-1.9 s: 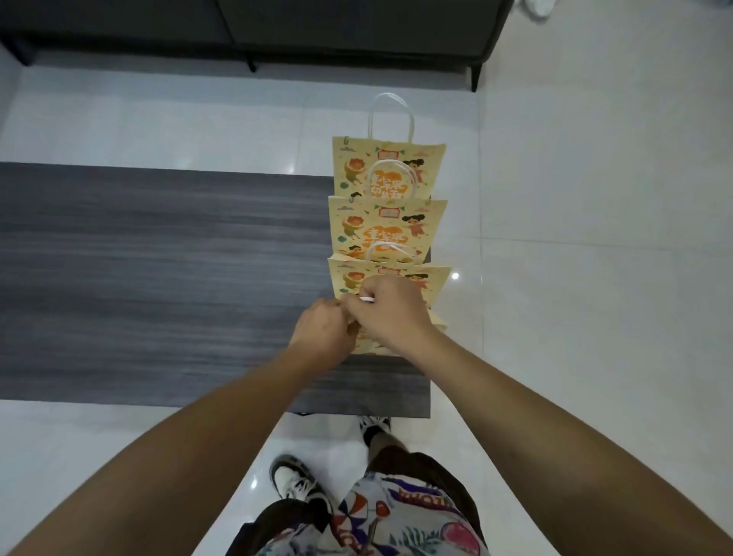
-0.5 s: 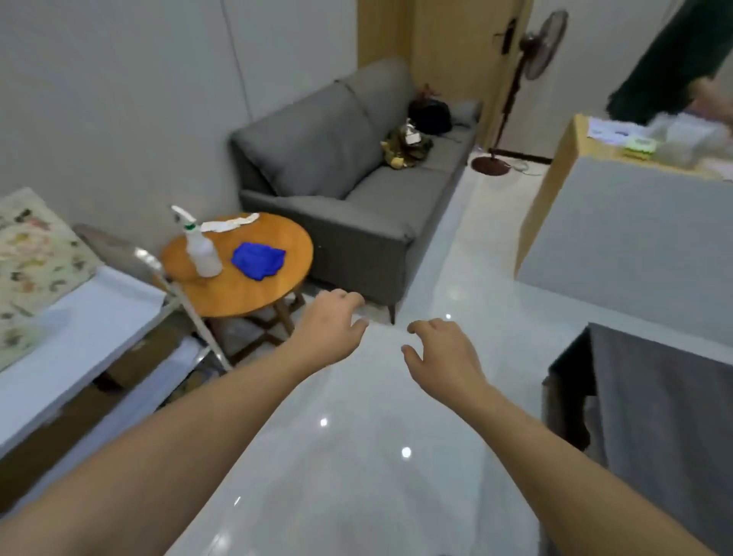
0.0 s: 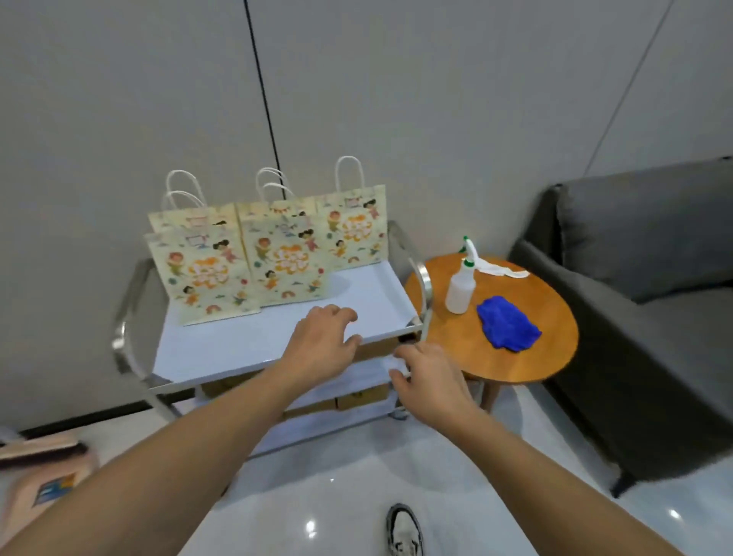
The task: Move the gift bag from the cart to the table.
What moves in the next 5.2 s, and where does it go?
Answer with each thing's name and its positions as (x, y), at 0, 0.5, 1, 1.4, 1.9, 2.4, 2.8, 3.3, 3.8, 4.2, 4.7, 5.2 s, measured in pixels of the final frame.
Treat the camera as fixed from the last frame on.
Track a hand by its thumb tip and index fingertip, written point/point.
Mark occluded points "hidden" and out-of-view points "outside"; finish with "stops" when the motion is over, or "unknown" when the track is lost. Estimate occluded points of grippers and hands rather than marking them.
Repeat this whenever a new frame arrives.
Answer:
yellow cartoon gift bag: (286, 259) (286, 259) (286, 259) (296, 270) (295, 269) (319, 257) (373, 290) outside hidden hidden hidden hidden
left hand: (359, 331)/(354, 313) (298, 245)/(289, 236) (279, 188)/(272, 169) (286, 189)/(290, 190) (300, 184)/(304, 184) (332, 165)/(335, 167) (407, 218)/(412, 219) outside unknown
right hand: (394, 367)/(397, 357) (337, 269)/(338, 262) (312, 224)/(318, 217) (309, 208)/(310, 218) (316, 212)/(320, 225) (342, 220)/(344, 217) (405, 286)/(406, 284) outside unknown

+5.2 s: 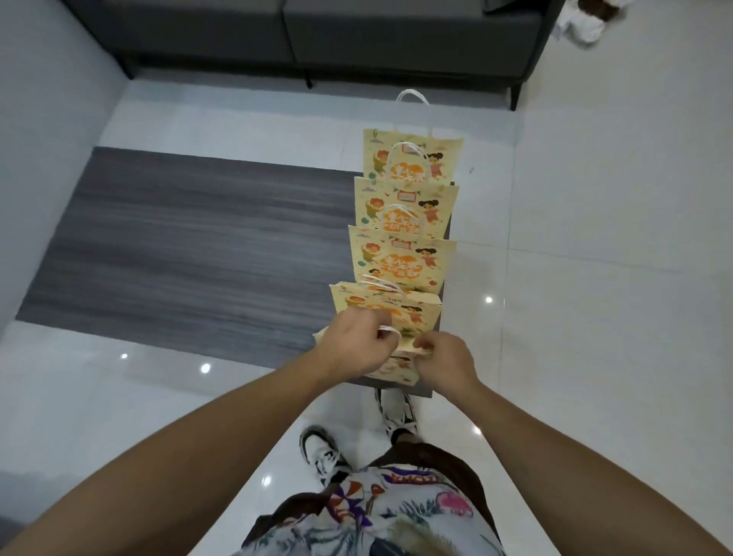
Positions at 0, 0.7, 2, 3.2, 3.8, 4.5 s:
left hand: (395, 330)/(383, 339) outside/(95, 547) unknown
right hand: (415, 359)/(413, 347) (141, 476)/(148, 444) unknown

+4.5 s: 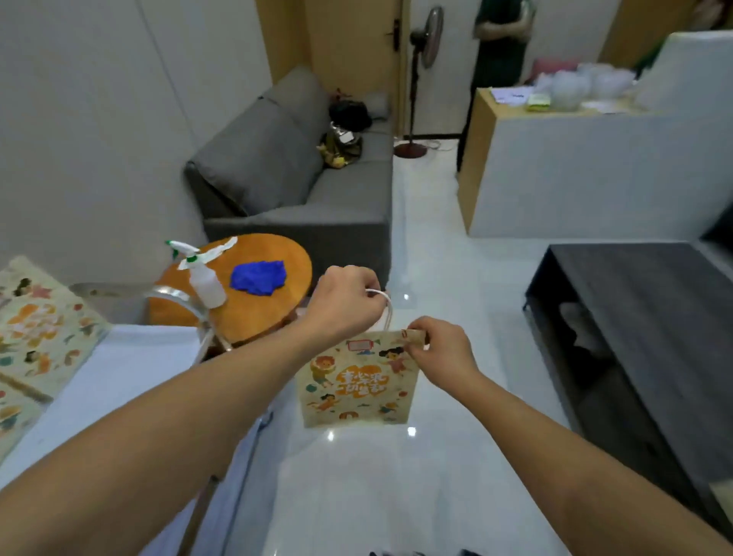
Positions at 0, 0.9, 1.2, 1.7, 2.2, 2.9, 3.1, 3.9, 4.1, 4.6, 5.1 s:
yellow cartoon gift bag: (360, 379) (724, 337) outside outside outside outside stops
left hand: (383, 292)/(382, 300) outside outside outside outside outside outside (480, 148)/(468, 141) (367, 192)/(352, 185) (105, 318)/(75, 322) outside
right hand: (407, 336)/(406, 338) outside outside outside outside outside outside (505, 165)/(502, 152) (390, 196)/(382, 181) (143, 302)/(122, 290) outside

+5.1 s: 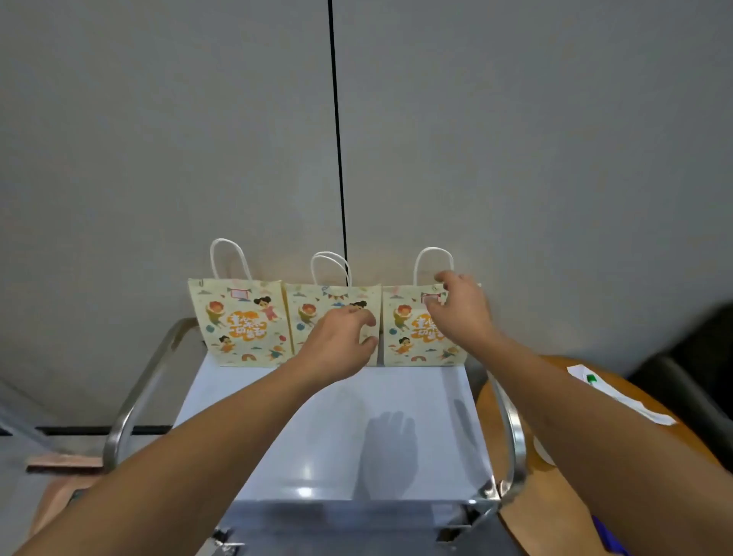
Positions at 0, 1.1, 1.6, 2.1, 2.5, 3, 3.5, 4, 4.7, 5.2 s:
yellow cartoon gift bag: (423, 326) (450, 316) (653, 472) hidden hidden hidden hidden hidden hidden hidden
left hand: (375, 333)/(373, 319) (462, 228)/(450, 234) outside/(730, 350) unknown
right hand: (428, 297)/(437, 277) (483, 159)/(494, 181) outside unknown

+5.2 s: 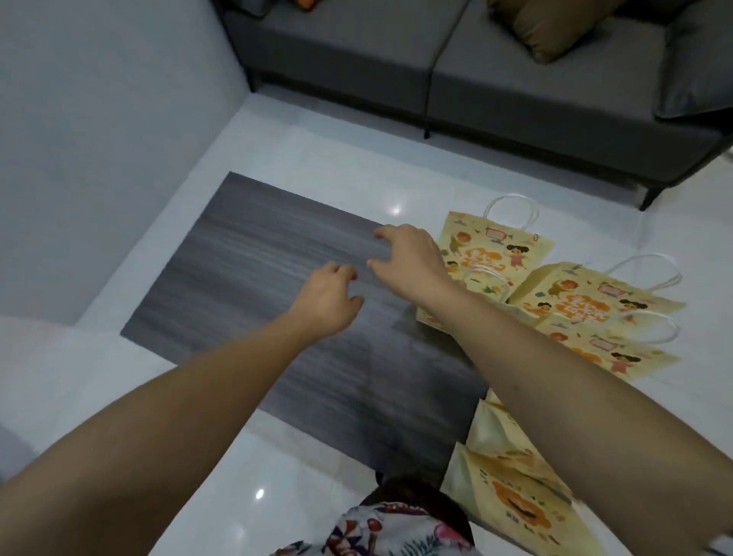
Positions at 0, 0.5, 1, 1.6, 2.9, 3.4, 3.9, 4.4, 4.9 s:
left hand: (362, 295)/(351, 274) outside unknown
right hand: (371, 258)/(376, 231) (6, 524)/(10, 453) outside unknown

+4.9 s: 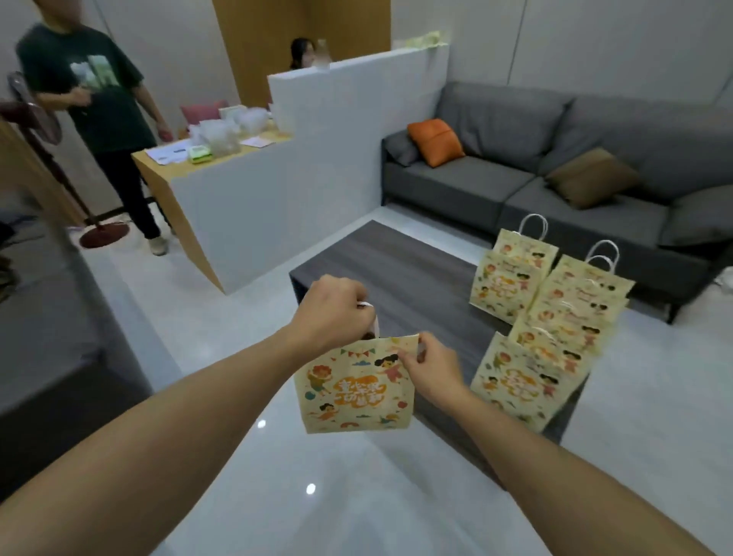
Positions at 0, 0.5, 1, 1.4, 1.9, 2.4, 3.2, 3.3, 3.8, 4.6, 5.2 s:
yellow cartoon gift bag: (359, 386) (423, 294) (449, 261) (484, 267) (500, 274) (507, 280) (483, 277) (483, 277) hidden hidden hidden
left hand: (358, 305)/(345, 317) (446, 237)/(439, 241) (470, 228)/(462, 227) (497, 243)/(487, 242) (514, 251)/(508, 252) (519, 255)/(514, 255) (377, 229)/(372, 217) (329, 236)/(322, 225) (13, 417)/outside unknown
right hand: (402, 347)/(407, 351) (461, 289)/(469, 297) (480, 273)/(482, 277) (506, 276)/(504, 278) (521, 283)/(520, 284) (527, 288)/(524, 289) (416, 235)/(417, 226) (367, 237)/(368, 227) (51, 380)/(46, 362) unknown

